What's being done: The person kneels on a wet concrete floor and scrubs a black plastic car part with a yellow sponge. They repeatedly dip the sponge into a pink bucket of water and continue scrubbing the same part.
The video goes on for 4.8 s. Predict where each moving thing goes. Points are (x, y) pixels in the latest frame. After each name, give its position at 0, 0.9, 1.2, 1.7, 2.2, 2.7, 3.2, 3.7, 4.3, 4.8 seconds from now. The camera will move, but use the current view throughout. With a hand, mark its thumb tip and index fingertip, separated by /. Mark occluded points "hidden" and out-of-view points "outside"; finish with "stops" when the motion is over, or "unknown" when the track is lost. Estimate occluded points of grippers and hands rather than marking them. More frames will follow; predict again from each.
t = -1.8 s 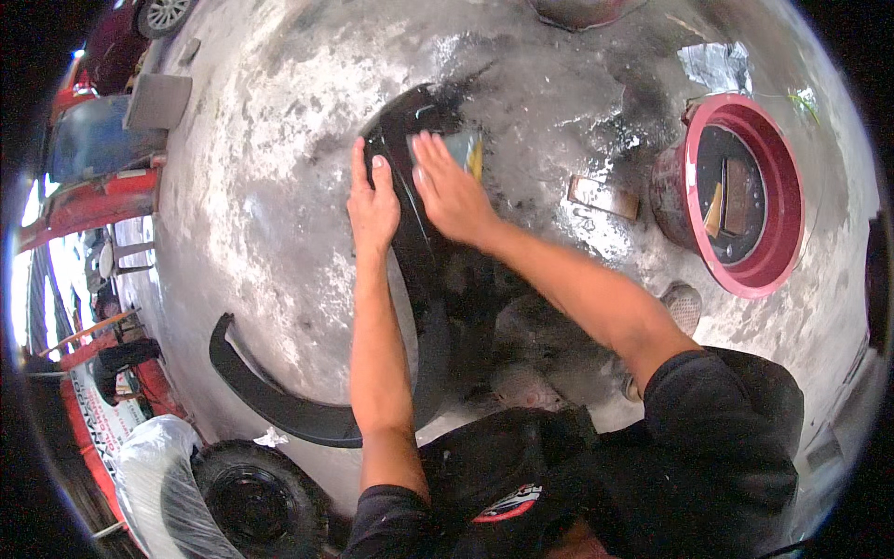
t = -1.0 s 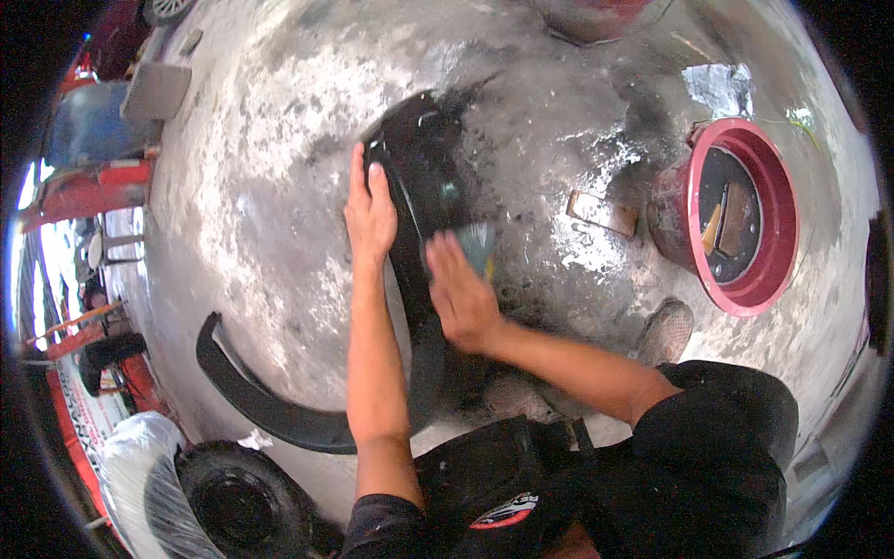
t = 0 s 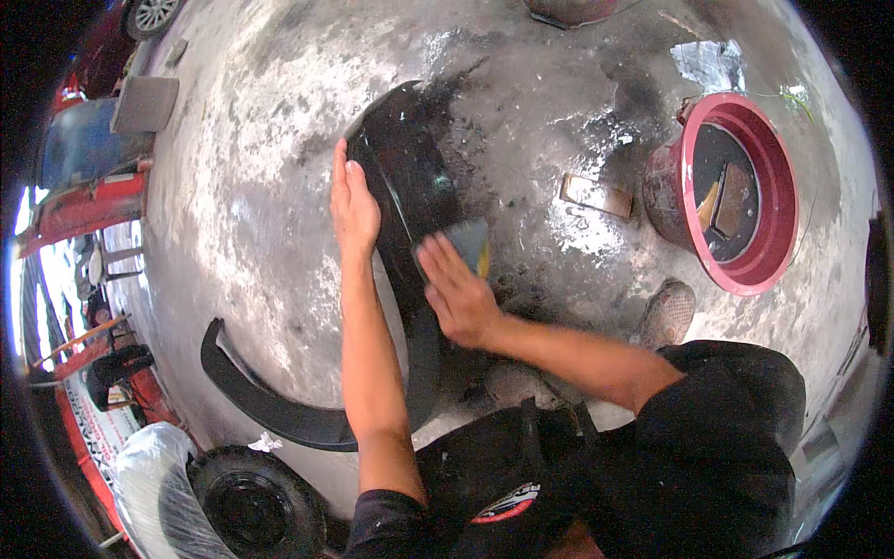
black plastic fender flare: (416, 231) (422, 233) (420, 231) (414, 226) (413, 249) (402, 236) (402, 234) (432, 241) (404, 250) (407, 244)
gray and yellow sanding sponge: (471, 246) (493, 194) (485, 165) (450, 223) (427, 137) (458, 198) (471, 223) (468, 156) (449, 234) (445, 217)
left hand: (351, 159)/(339, 138) (393, 159)/(350, 139) (385, 158)/(346, 140) (345, 160)/(334, 142) (345, 159)/(336, 139) (351, 160)/(336, 143) (387, 167)/(342, 140) (392, 165)/(349, 138) (346, 159)/(331, 144) (345, 156)/(335, 140)
right hand: (421, 261)/(415, 224) (451, 210)/(458, 182) (435, 187)/(440, 157) (409, 250)/(399, 212) (388, 188)/(381, 151) (415, 209)/(417, 174) (432, 233)/(436, 198) (413, 168)/(422, 136) (403, 252)/(399, 214) (403, 236)/(399, 197)

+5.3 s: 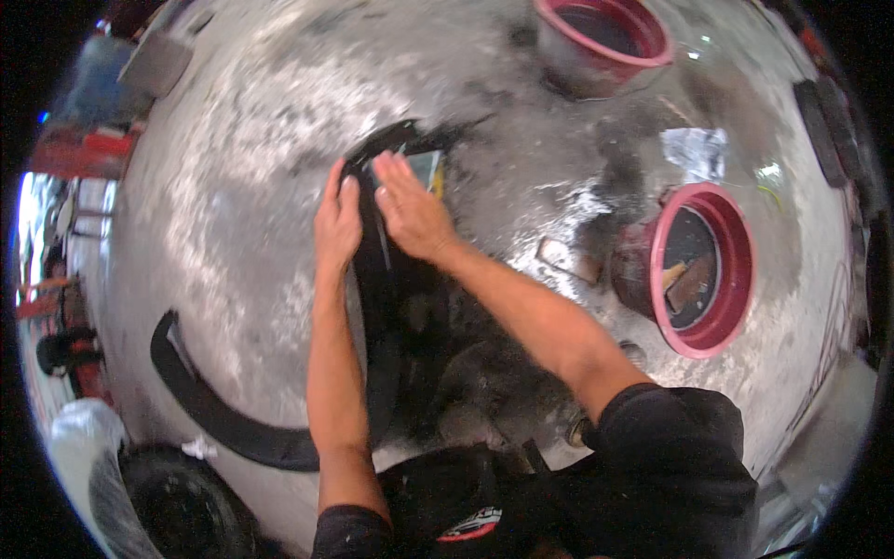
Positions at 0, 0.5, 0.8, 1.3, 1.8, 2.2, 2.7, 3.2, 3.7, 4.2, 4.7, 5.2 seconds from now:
black plastic fender flare: (398, 273) (383, 277) (380, 290) (399, 274) (399, 269) (388, 270) (401, 269) (393, 272) (396, 270) (381, 269) (394, 284) (389, 282)
gray and yellow sanding sponge: (426, 172) (429, 254) (421, 203) (463, 290) (456, 261) (451, 238) (456, 196) (446, 216) (423, 135) (426, 230) (448, 218) (460, 282)
left hand: (350, 182)/(341, 162) (342, 187)/(333, 167) (348, 187)/(336, 167) (384, 202)/(340, 166) (384, 203)/(342, 168) (377, 204)/(336, 170) (382, 203)/(342, 169) (378, 202)/(339, 165) (348, 185)/(337, 165) (337, 186)/(330, 164) (391, 194)/(334, 164) (382, 192)/(330, 165)
right hand: (386, 215)/(385, 178) (392, 271)/(386, 235) (383, 232)/(383, 198) (425, 276)/(433, 245) (416, 204)/(423, 181) (413, 226)/(418, 199) (409, 197)/(416, 171) (405, 212)/(407, 182) (376, 176)/(376, 147) (378, 245)/(373, 207) (398, 241)/(409, 208) (423, 282)/(435, 254)

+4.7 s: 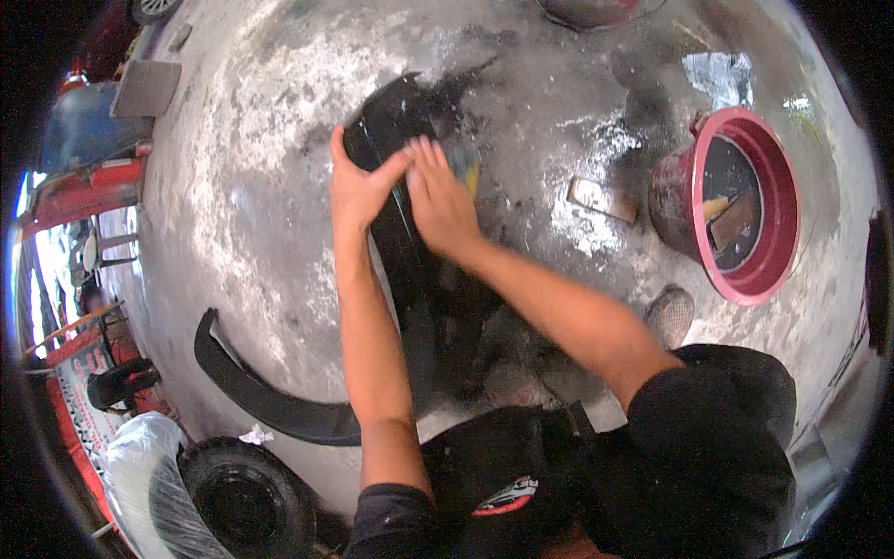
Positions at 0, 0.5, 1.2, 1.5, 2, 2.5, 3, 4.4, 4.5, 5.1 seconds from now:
black plastic fender flare: (416, 245) (411, 243) (415, 241) (411, 244) (409, 242) (409, 256) (406, 229) (402, 239) (422, 236) (406, 226)
gray and yellow sanding sponge: (462, 168) (486, 234) (494, 275) (481, 222) (457, 241) (427, 154) (455, 228) (454, 185) (450, 129) (451, 216)
left hand: (398, 152)/(336, 134) (388, 152)/(332, 136) (384, 149)/(328, 135) (382, 151)/(326, 137) (352, 138)/(333, 126) (336, 153)/(327, 135) (336, 153)/(328, 134) (375, 153)/(336, 138) (378, 151)/(339, 137) (339, 153)/(328, 135)
right hand: (412, 199)/(419, 164) (447, 238)/(456, 208) (454, 268)/(461, 234) (434, 254)/(432, 217) (426, 274)/(408, 243) (387, 212)/(380, 174) (413, 246)/(401, 208) (404, 193)/(405, 156) (398, 170)/(399, 134) (400, 239)/(389, 201)

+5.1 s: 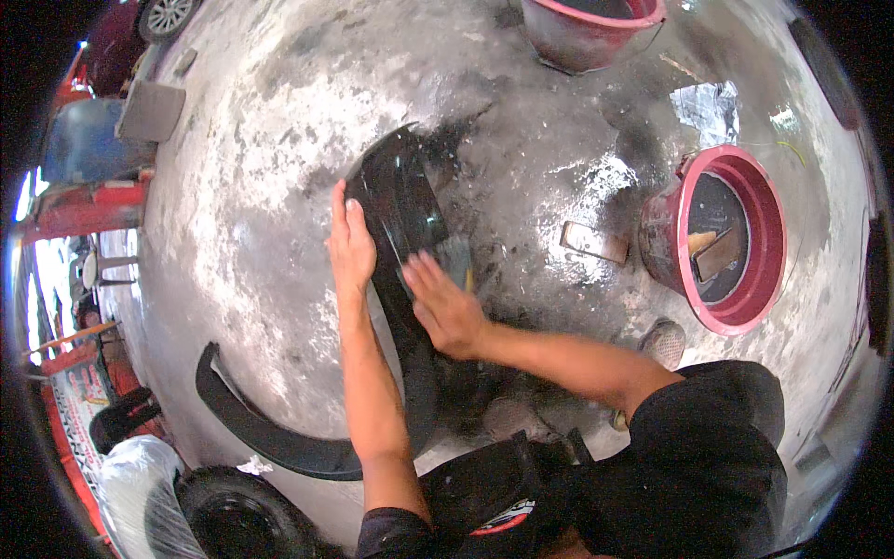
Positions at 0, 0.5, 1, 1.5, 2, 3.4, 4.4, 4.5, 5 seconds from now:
black plastic fender flare: (412, 268) (427, 273) (421, 284) (415, 303) (425, 308) (482, 324) stops
gray and yellow sanding sponge: (455, 261) (475, 219) (447, 185) (437, 217) (578, 202) (706, 187) (659, 191) (662, 194) (723, 168)
left hand: (348, 197)/(338, 178) (388, 195)/(348, 178) (379, 192)/(343, 177) (359, 195)/(345, 176) (379, 195)/(329, 182) (619, 215)/(624, 215) (601, 189)/(615, 175) (604, 191)/(618, 180) (520, 211)/(519, 212)
right hand: (407, 282)/(398, 246) (429, 228)/(438, 199) (410, 216)/(414, 183) (401, 251)/(395, 214) (583, 230)/(582, 210) (704, 184)/(696, 183) (628, 225)/(629, 191) (635, 231)/(637, 203) (716, 164)/(712, 159)

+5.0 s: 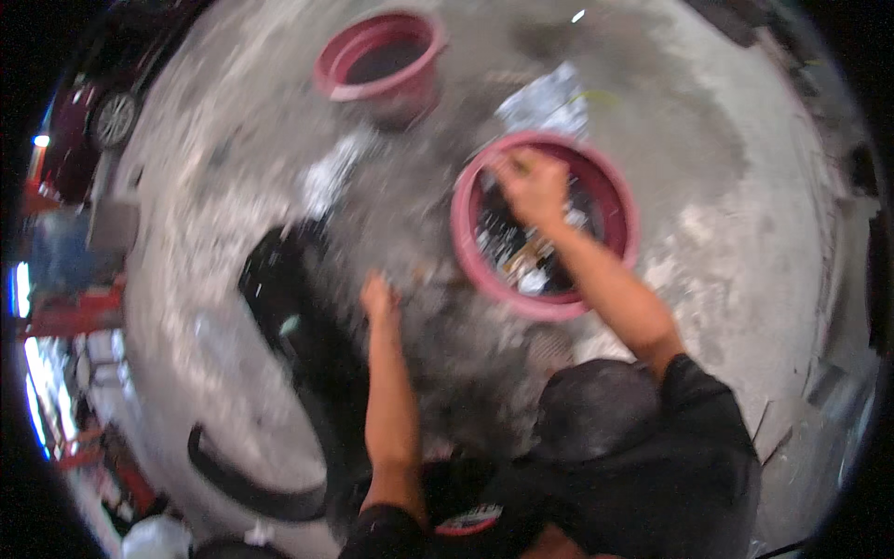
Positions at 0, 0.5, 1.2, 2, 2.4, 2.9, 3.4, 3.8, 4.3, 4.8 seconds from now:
black plastic fender flare: (314, 356) (314, 356) (314, 356) (318, 362) (310, 339) (313, 343) (323, 344) (306, 340) stops
gray and yellow sanding sponge: (511, 165) (506, 212) (387, 240) (264, 279) (395, 284) (344, 292) (368, 374) (361, 357) (352, 335) (343, 312)
left hand: (386, 267)/(389, 268) (453, 270)/(444, 261) (364, 246)/(353, 251) (289, 278)/(267, 258) (346, 348)/(340, 317) (298, 365)/(269, 348) (320, 369)/(318, 362) (320, 360)/(310, 341) (356, 422)/(311, 396) (299, 341)/(313, 336)
right hand: (494, 167)/(499, 162) (500, 201)/(494, 203) (530, 207)/(527, 205) (266, 292)/(262, 274) (388, 287)/(390, 273) (321, 297)/(319, 276) (342, 402)/(337, 372) (324, 323)/(333, 305) (345, 323)/(351, 324) (319, 334)/(313, 310)

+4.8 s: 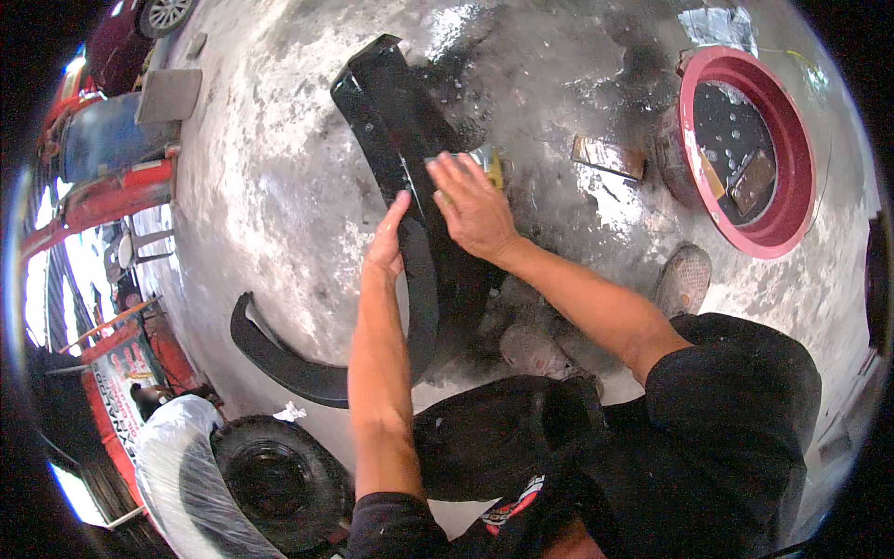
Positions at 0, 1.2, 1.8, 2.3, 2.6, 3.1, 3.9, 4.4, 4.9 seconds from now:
black plastic fender flare: (426, 196) (420, 174) (427, 169) (411, 172) (412, 169) (408, 165) stops
gray and yellow sanding sponge: (485, 168) (474, 172) (494, 164) (491, 200) (489, 173) (480, 158) (465, 134) (474, 200) (470, 156)
left hand: (404, 198)/(421, 195) (383, 138)/(393, 158) (424, 144)/(373, 128) (404, 148)/(383, 141) (404, 145)/(385, 139) (402, 145)/(382, 139) (401, 144)/(383, 138) (397, 144)/(377, 140) (397, 136)/(376, 137)
right hand: (444, 190)/(441, 158) (428, 209)/(427, 173) (443, 163)/(452, 139) (449, 204)/(457, 178) (450, 190)/(458, 164) (450, 179)/(454, 157) (432, 147)/(440, 124) (433, 215)/(434, 181) (426, 152)/(432, 127)

